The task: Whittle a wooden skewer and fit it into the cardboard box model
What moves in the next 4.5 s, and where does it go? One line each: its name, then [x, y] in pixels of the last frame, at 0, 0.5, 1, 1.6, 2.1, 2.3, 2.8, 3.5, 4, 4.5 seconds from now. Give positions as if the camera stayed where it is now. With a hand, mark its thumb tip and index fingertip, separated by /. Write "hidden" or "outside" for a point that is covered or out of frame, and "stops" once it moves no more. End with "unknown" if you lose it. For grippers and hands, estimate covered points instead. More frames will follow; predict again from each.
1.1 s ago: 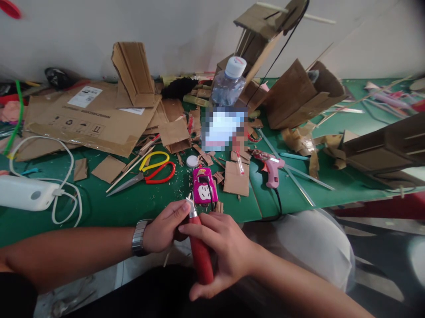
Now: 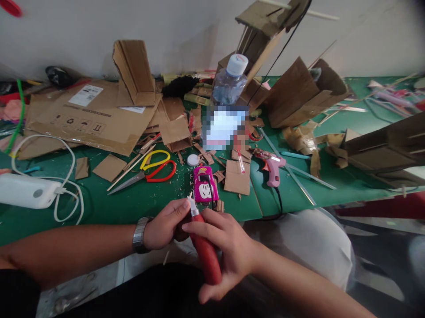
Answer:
red-handled craft knife: [204, 243] [205, 242] [205, 242] [202, 243] [202, 246] [204, 245] [207, 244] [204, 245] [204, 241] [207, 232]
thin wooden skewer: [177, 228] [177, 229] [177, 230] [179, 229] [177, 231] [176, 232] [176, 233] [178, 231] [182, 233] [181, 240]
left hand: [190, 200]/[187, 217] [190, 198]/[188, 216] [190, 199]/[187, 218] [188, 199]/[187, 216] [190, 201]/[187, 219] [189, 201]/[185, 218] [190, 201]/[187, 218] [188, 202]/[187, 219] [190, 200]/[189, 218] [193, 203]/[192, 225]
right hand: [199, 313]/[184, 229] [200, 311]/[184, 227] [198, 310]/[185, 227] [195, 306]/[182, 228] [195, 307]/[183, 233] [196, 305]/[185, 233] [201, 308]/[187, 235] [197, 307]/[185, 233] [195, 303]/[186, 230] [197, 291]/[190, 224]

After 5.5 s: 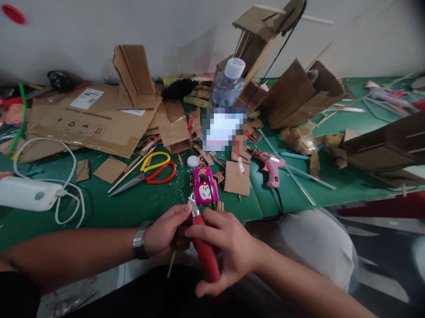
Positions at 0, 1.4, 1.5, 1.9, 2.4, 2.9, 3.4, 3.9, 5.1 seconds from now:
red-handled craft knife: [204, 243] [200, 234] [202, 236] [204, 245] [201, 245] [200, 241] [200, 241] [200, 240] [200, 235]
right hand: [194, 303]/[186, 235] [189, 284]/[186, 229] [190, 289]/[187, 229] [199, 314]/[186, 240] [192, 305]/[187, 240] [189, 297]/[186, 236] [190, 290]/[185, 235] [189, 293]/[183, 234] [190, 286]/[187, 230]

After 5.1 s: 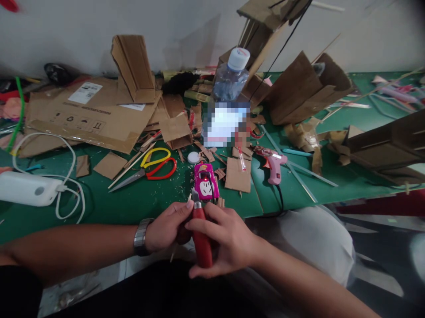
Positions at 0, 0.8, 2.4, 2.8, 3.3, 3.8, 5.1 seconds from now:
red-handled craft knife: [201, 231] [203, 234] [202, 230] [202, 233] [203, 239] [203, 233] [204, 241]
left hand: [194, 201]/[189, 225] [188, 194]/[191, 218] unknown
right hand: [191, 280]/[187, 226] [198, 294]/[189, 228] [190, 284]/[187, 225] [190, 287]/[188, 227] [193, 296]/[187, 232] [194, 288]/[188, 226] [196, 303]/[187, 233]

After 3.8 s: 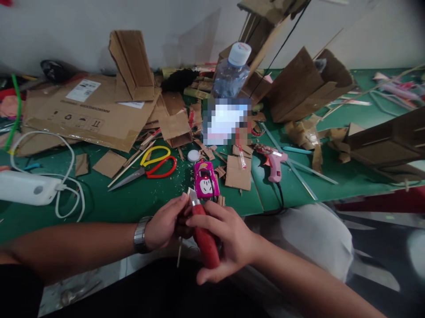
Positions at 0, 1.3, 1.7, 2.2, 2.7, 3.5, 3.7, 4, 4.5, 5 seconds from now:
red-handled craft knife: [203, 231] [205, 239] [205, 240] [204, 238] [205, 236] [204, 234] [199, 228] [200, 227] [202, 234] [203, 240]
left hand: [188, 192]/[185, 213] [192, 196]/[189, 216] [192, 197]/[190, 218] [193, 196]/[191, 217] [194, 195]/[192, 216] [193, 193]/[190, 215] [193, 192]/[185, 216] [192, 193]/[188, 214] [191, 196]/[189, 213] [187, 196]/[190, 221]
right hand: [195, 285]/[188, 224] [197, 300]/[188, 231] [198, 301]/[188, 232] [194, 292]/[187, 230] [194, 290]/[188, 229] [193, 286]/[187, 227] [189, 275]/[186, 223] [190, 274]/[186, 221] [195, 292]/[187, 229] [199, 303]/[187, 233]

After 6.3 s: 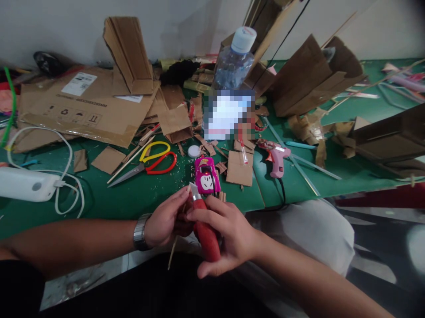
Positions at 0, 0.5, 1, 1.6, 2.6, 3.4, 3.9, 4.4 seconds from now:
red-handled craft knife: [204, 225] [203, 230] [204, 236] [203, 234] [203, 225] [205, 232] [205, 234] [206, 240]
left hand: [191, 189]/[189, 204] [189, 191]/[190, 207] [190, 193]/[189, 214] [191, 192]/[188, 213] [193, 191]/[187, 211] [191, 193]/[189, 211] [192, 197]/[193, 209] [193, 199]/[189, 216]
right hand: [194, 279]/[189, 218] [195, 288]/[188, 224] [197, 298]/[188, 230] [194, 289]/[187, 227] [194, 276]/[188, 218] [206, 298]/[190, 226] [205, 302]/[189, 227] [203, 311]/[188, 232]

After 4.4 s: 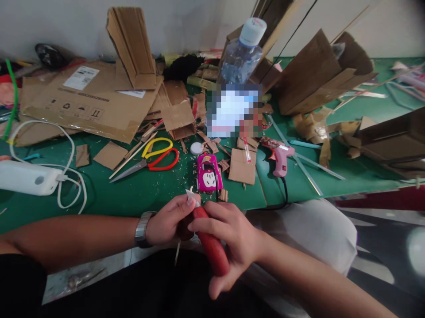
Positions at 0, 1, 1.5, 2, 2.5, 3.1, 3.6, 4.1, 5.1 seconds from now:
red-handled craft knife: [209, 237] [207, 237] [207, 239] [207, 235] [205, 232] [205, 235] [205, 225] [211, 225] [210, 227]
right hand: [205, 306]/[190, 229] [198, 301]/[189, 234] [198, 301]/[190, 236] [197, 295]/[190, 232] [195, 292]/[189, 230] [195, 296]/[189, 232] [194, 277]/[190, 222] [208, 286]/[194, 215] [208, 289]/[191, 223]

